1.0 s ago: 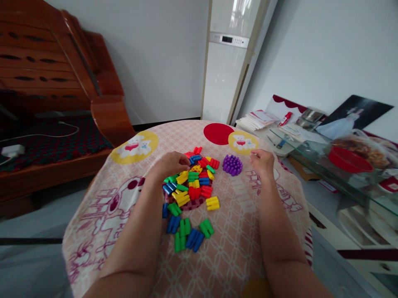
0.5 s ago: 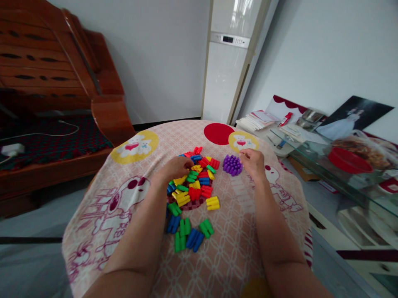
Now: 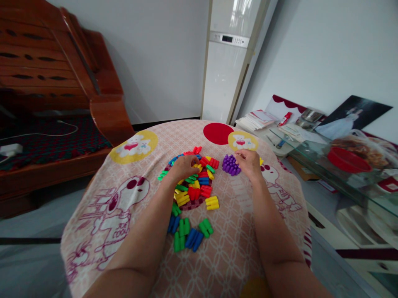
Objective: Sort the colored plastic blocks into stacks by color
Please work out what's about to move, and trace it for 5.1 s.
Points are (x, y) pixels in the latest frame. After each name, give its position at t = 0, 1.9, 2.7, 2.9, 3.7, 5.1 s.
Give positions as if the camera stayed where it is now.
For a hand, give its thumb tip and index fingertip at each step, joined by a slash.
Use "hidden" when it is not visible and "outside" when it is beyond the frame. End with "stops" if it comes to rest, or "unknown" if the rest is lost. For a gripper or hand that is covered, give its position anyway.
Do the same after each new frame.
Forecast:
yellow plastic block: (197, 166) hidden hidden (261, 167) stops
yellow plastic block: (184, 173) (184, 173) (184, 173) (184, 173) (185, 172) (250, 159)
left hand: (198, 170)/(199, 166) (203, 157)/(203, 150) (200, 156)/(199, 150) (186, 165)/(189, 163) (188, 167)/(188, 166) (210, 156)/(210, 153)

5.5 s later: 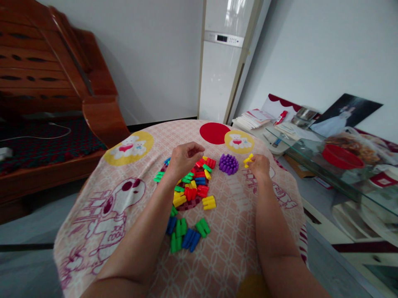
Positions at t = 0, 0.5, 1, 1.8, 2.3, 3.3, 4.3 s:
yellow plastic block: (249, 158) (249, 158) (240, 151) (239, 155) (253, 155) (250, 159) (252, 159)
left hand: (205, 155)/(204, 153) (204, 155)/(203, 153) (203, 155)/(203, 153) (189, 148)/(189, 147) (192, 149)/(192, 148) (191, 149)/(191, 148) (185, 147)/(184, 147)
right hand: (249, 162)/(250, 160) (254, 159)/(251, 159) (257, 155)/(254, 154) (242, 153)/(240, 152) (260, 153)/(258, 150) (252, 163)/(250, 162) (251, 163)/(257, 153)

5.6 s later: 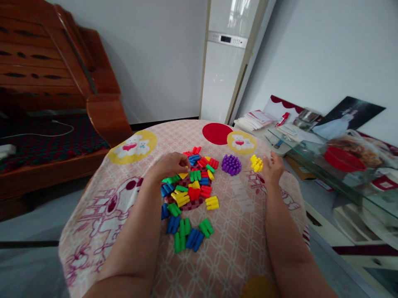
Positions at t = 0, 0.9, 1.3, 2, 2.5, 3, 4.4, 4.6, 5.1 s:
yellow plastic block: (183, 175) (231, 158) (255, 160) (255, 161) (255, 162) (256, 163) hidden hidden hidden
yellow plastic block: (195, 185) (195, 185) (195, 185) (195, 185) (197, 184) (215, 168) (250, 161) stops
left hand: (189, 171)/(189, 170) (223, 165)/(227, 160) (214, 159)/(217, 154) (203, 161)/(204, 159) (196, 187)/(201, 184) (213, 166)/(211, 165) (208, 155)/(209, 154) (208, 155)/(208, 154) (190, 146)/(190, 145)
right hand: (263, 156)/(266, 153) (230, 162)/(231, 160) (254, 164)/(255, 161) (252, 164)/(252, 159) (239, 162)/(239, 160) (217, 167)/(215, 169) (252, 163)/(246, 160) (253, 164)/(247, 163) (255, 150)/(250, 148)

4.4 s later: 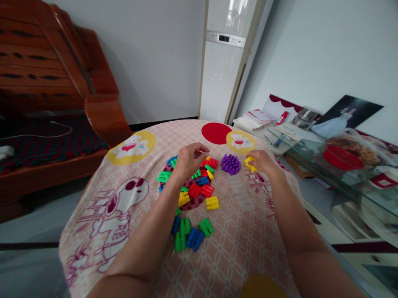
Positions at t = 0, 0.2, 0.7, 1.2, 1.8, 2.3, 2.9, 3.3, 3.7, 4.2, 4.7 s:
yellow plastic block: (183, 196) (183, 196) (183, 196) (177, 196) (189, 180) (252, 150) (248, 157) stops
yellow plastic block: (184, 200) (184, 200) (184, 200) (184, 200) (184, 200) (184, 200) (184, 200) (184, 200) (171, 198) (179, 195) (186, 191)
left hand: (207, 155)/(208, 154) (207, 155)/(208, 154) (189, 145)/(189, 145) (167, 140)/(167, 138) stops
right hand: (251, 162)/(245, 160) (252, 163)/(246, 163) (254, 149)/(249, 147) (189, 196)/(185, 195) (195, 185)/(189, 182) (258, 150)/(253, 148) (253, 153)/(248, 150) unknown

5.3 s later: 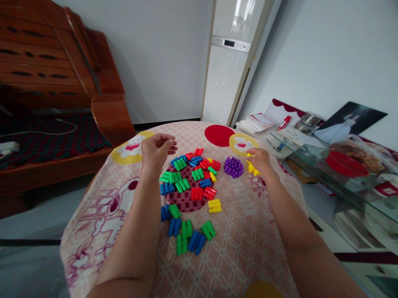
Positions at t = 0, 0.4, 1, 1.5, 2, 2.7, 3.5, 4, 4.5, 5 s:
yellow plastic block: (210, 161) (210, 161) (207, 161) (246, 153) (247, 162) stops
yellow plastic block: (213, 177) (213, 177) (213, 177) (213, 177) (213, 177) (213, 175) (255, 167) (251, 166) stops
left hand: (174, 142)/(173, 140) (174, 141)/(174, 140) (170, 140)/(169, 139) (171, 141)/(170, 140) (172, 141)/(172, 140) (175, 143)/(175, 142) (204, 170)/(208, 169) (203, 172)/(206, 169) (182, 164)/(189, 159) (185, 162)/(187, 159)
right hand: (248, 157)/(245, 153) (241, 157)/(237, 155) (209, 160)/(205, 159) (245, 156)/(244, 148) (250, 161)/(247, 160) (211, 178)/(214, 180) (260, 165)/(256, 163) (251, 167)/(250, 165) (220, 186)/(218, 189) (215, 215)/(218, 208)

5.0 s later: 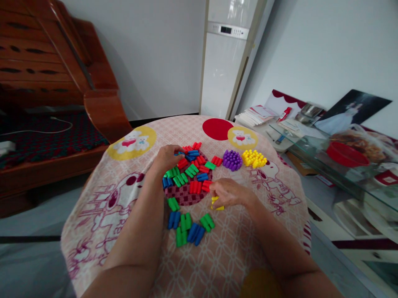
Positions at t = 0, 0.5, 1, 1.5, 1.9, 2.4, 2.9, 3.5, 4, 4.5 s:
yellow plastic block: (217, 203) (256, 162) (249, 165) stops
blue plastic block: (193, 155) (193, 155) (193, 155) (193, 155) (193, 155) (193, 155) (193, 155) (202, 160) (205, 162) (228, 168)
left hand: (182, 156)/(184, 154) (183, 155)/(183, 153) (183, 155)/(184, 153) (181, 157)/(183, 153) (177, 159)/(182, 153) (175, 154)/(180, 150) (177, 158)/(187, 151) (196, 164)/(203, 156) (204, 166)/(207, 161) (225, 169)/(225, 170)
right hand: (213, 208)/(217, 201) (255, 161)/(259, 159) (250, 164)/(252, 162) (266, 157)/(263, 155) (234, 163)/(231, 162) (215, 179)/(211, 181) (214, 179)/(211, 180) (226, 177)/(221, 179) (224, 177)/(219, 177) (230, 172)/(227, 171)

